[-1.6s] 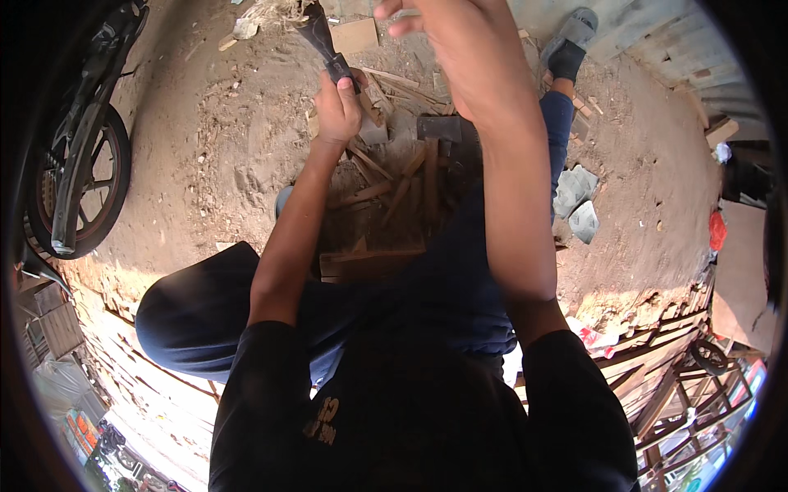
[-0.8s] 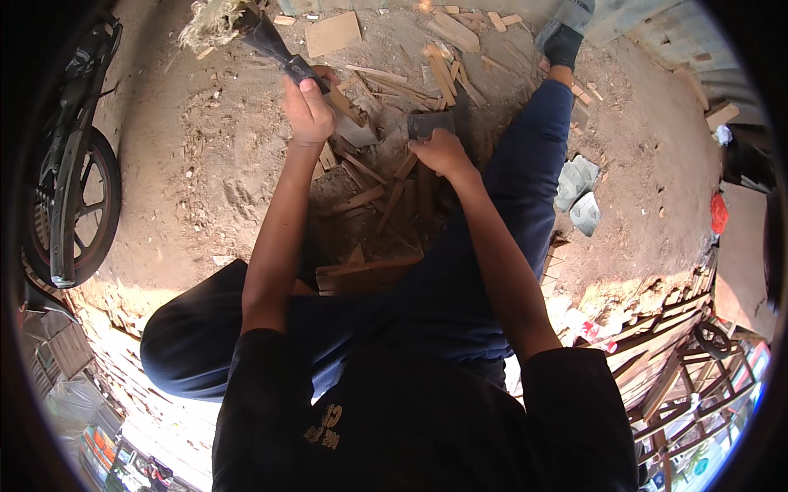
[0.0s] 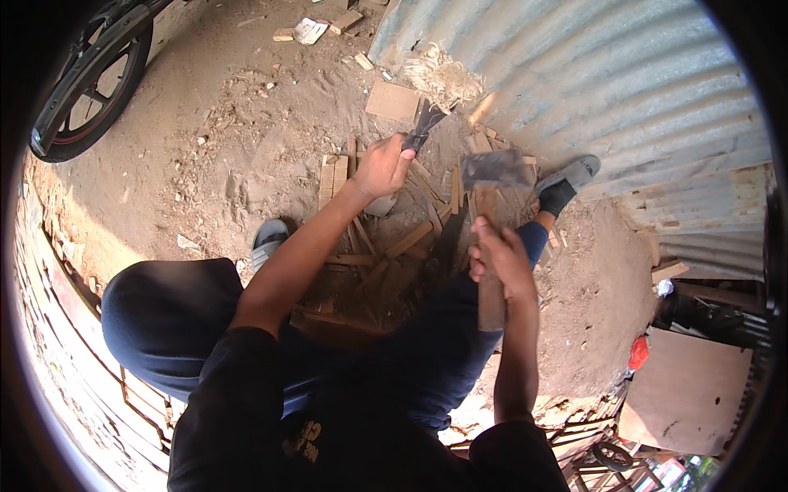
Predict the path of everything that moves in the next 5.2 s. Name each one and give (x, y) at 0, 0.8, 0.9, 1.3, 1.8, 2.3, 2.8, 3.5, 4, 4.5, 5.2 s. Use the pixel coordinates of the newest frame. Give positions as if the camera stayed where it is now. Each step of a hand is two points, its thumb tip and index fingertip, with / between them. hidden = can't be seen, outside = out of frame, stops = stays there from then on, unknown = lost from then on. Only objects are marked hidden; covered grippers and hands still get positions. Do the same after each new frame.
hatchet with wooden handle: (489, 209) hidden hidden (529, 148) (526, 180) (530, 191) (435, 278) (392, 283) stops
chisel with frayed wooden handle: (427, 118) (454, 124) (445, 121) (444, 122) (443, 140) (451, 147) (404, 226) (404, 226) (400, 241) (402, 252) (448, 237)
pale wooden block: (383, 203) (380, 207) (374, 207) (377, 210) (385, 191) (387, 193) (395, 177) (361, 177) (373, 180) (399, 177) (406, 194)
left hand: (412, 152)/(405, 150) (422, 157)/(411, 158) (416, 156)/(403, 157) (407, 153)/(405, 157) (392, 122)/(410, 164) (401, 134)/(400, 169) (395, 123)/(404, 161) (350, 100)/(362, 148) (374, 106)/(382, 156) (393, 112)/(409, 154) (412, 128)/(428, 170)

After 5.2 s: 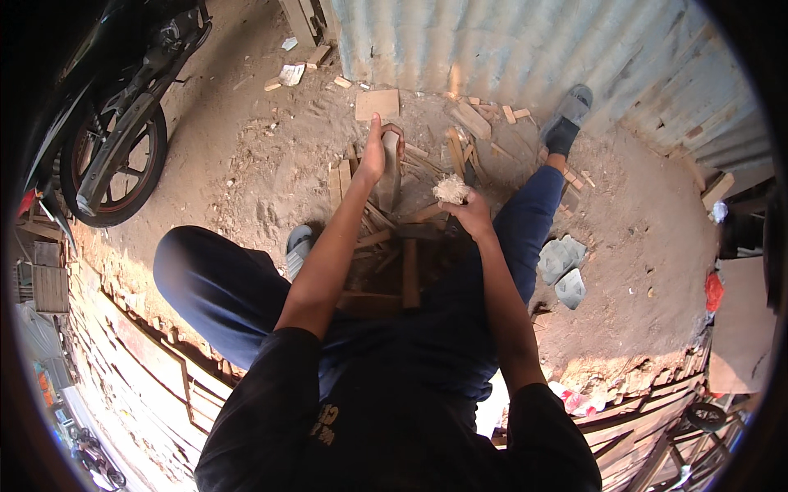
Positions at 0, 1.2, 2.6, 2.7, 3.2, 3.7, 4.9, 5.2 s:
hatchet with wooden handle: (410, 253) (410, 253) (410, 253) (410, 253) (410, 253) (430, 220) (390, 28) outside
chisel with frayed wooden handle: (452, 200) (400, 98) (387, 99) (390, 99) (399, 108) (404, 101) (401, 95) (429, 106)
left hand: (371, 112)/(402, 142) (368, 118)/(406, 143) (390, 144)/(389, 128) (391, 144)/(391, 133) (386, 144)/(383, 137) (388, 136)/(385, 130) (390, 140)/(385, 133) (409, 147)/(403, 141)
right hand: (438, 198)/(443, 190) (387, 65)/(388, 66) (355, 74)/(361, 69) (353, 77)/(361, 70) (426, 201)/(443, 215) (425, 224)/(428, 230) (422, 43)/(441, 61) outside

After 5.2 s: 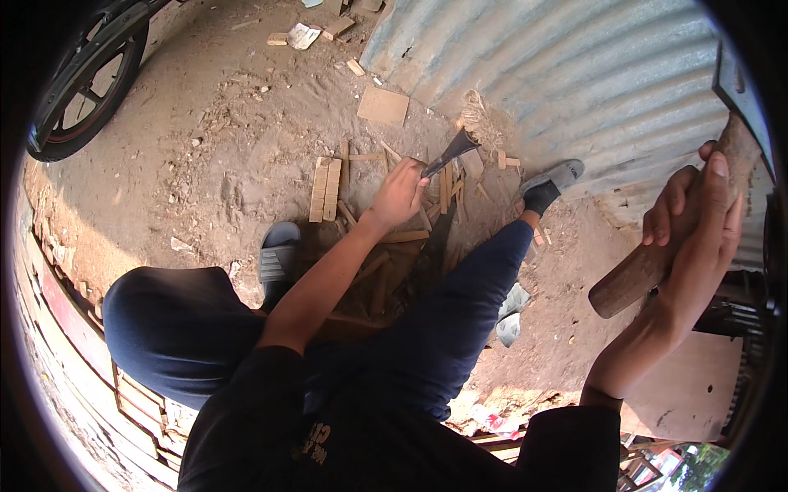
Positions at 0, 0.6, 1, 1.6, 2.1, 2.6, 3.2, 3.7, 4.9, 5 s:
hatchet with wooden handle: (733, 154) (696, 164) (667, 180) (552, 212) (552, 218) (663, 202) (563, 203) (531, 207) (400, 248) (395, 250)
chisel with frayed wooden handle: (458, 145) (448, 141) (465, 160) (445, 160) (447, 159) (447, 158) (444, 169) (443, 181) (376, 177) (372, 174)
left hand: (425, 180)/(422, 172) (416, 176)/(413, 168) (428, 185)/(428, 175) (423, 180)/(427, 174) (428, 140)/(433, 177) (416, 140)/(434, 176) (428, 146)/(433, 183) (429, 158)/(431, 183) (362, 117)/(389, 154) (360, 114)/(390, 148)
right hand: (707, 151)/(685, 140) (673, 169)/(655, 161) (661, 200)/(637, 190) (525, 216)/(522, 225) (521, 216)/(519, 224) (641, 204)/(618, 187) (555, 212)/(542, 223) (517, 218)/(514, 228) (375, 243)/(372, 251) (372, 247)/(373, 256)

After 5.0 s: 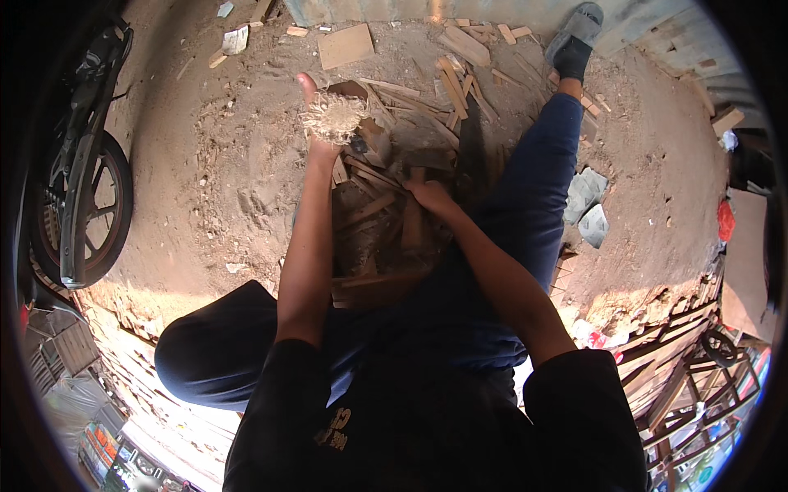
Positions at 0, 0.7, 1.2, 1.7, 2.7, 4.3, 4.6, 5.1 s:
chisel with frayed wooden handle: (340, 124) (384, 139) (484, 142) (468, 148) (375, 65) (382, 68) (383, 68) (373, 72)
pale wooden block: (373, 135) (373, 113) (373, 144) (376, 140) (364, 154) (378, 163) (379, 154) hidden
left hand: (289, 79)/(343, 88) (330, 79)/(375, 115) (314, 78)/(347, 112) (318, 80)/(361, 108) (334, 70)/(399, 80) (363, 89)/(399, 92) (362, 86)/(399, 90) (376, 92)/(383, 90)
right hand: (406, 185)/(414, 193) (372, 161)/(385, 128) (462, 126)/(473, 122) (444, 132)/(450, 139) (339, 31)/(344, 13) (346, 5)/(352, 7) (345, 5)/(354, 4) (328, 7)/(332, 2)

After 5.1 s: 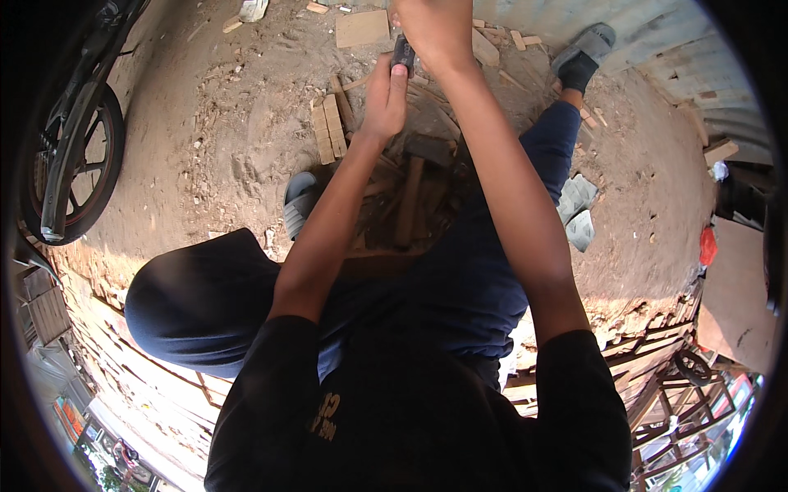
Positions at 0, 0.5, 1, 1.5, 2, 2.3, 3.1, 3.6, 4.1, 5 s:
hatchet with wooden handle: (414, 173) (414, 173) (417, 172) hidden outside outside outside (518, 18) hidden (517, 12)
chisel with frayed wooden handle: (405, 43) (424, 8) (450, 40) (449, 29) (444, 23) (449, 25) (450, 34) (393, 6) (395, 6) (409, 18)
left hand: (400, 64)/(406, 66) (402, 71)/(411, 76) (412, 77)/(415, 75) (410, 73)/(412, 73) (406, 70)/(406, 76) (408, 70)/(410, 75) (411, 74)/(411, 74) (457, 9)/(442, 6) (435, 14)/(418, 17) (445, 21)/(420, 35)
right hand: outside (457, 103)/(458, 121) (408, 164)/(409, 170) (690, 25)/(655, 11) (608, 16)/(586, 27) outside/(564, 3) (556, 69)/(557, 77) (503, 60)/(511, 77) unknown

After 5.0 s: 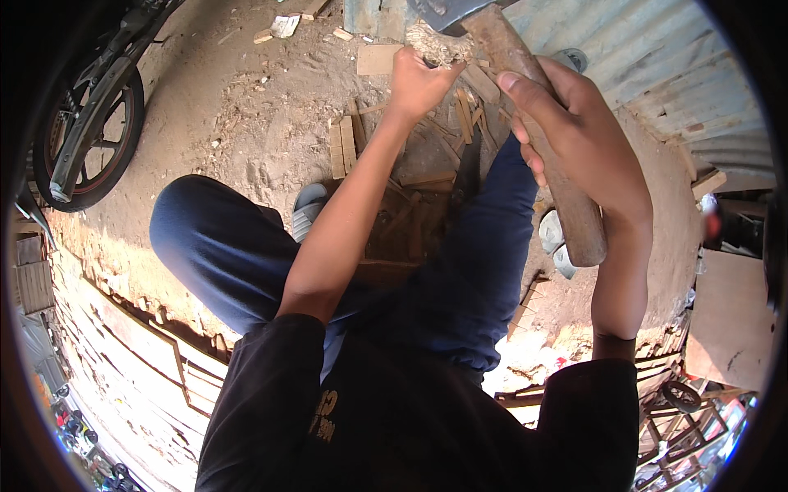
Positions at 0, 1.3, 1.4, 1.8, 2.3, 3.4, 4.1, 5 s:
hatchet with wooden handle: (511, 55) (588, 123) (518, 75) (589, 95) (606, 89) (494, 103) (610, 63) (518, 93)
chisel with frayed wooden handle: (431, 55) (424, 63) (431, 62) (421, 65) (419, 71) (429, 86) (453, 99) (453, 99)
pale wooden block: (402, 145) (402, 145) (402, 145) (402, 145) (402, 145) (402, 145) (407, 123) (408, 126)
left hand: (459, 61)/(438, 70) (456, 68)/(432, 68) (463, 65)/(441, 68) (454, 69)/(433, 73) (448, 75)/(422, 77) (418, 73)/(429, 75) (425, 72)/(434, 103) (422, 79)/(426, 102)
right hand: (506, 83)/(506, 93) (578, 17)/(565, 50) (515, 73)/(524, 83) (565, 33)/(549, 45) (580, 42)/(561, 57) (485, 129)/(493, 140) (597, 94)/(592, 93) (510, 124)/(520, 130)

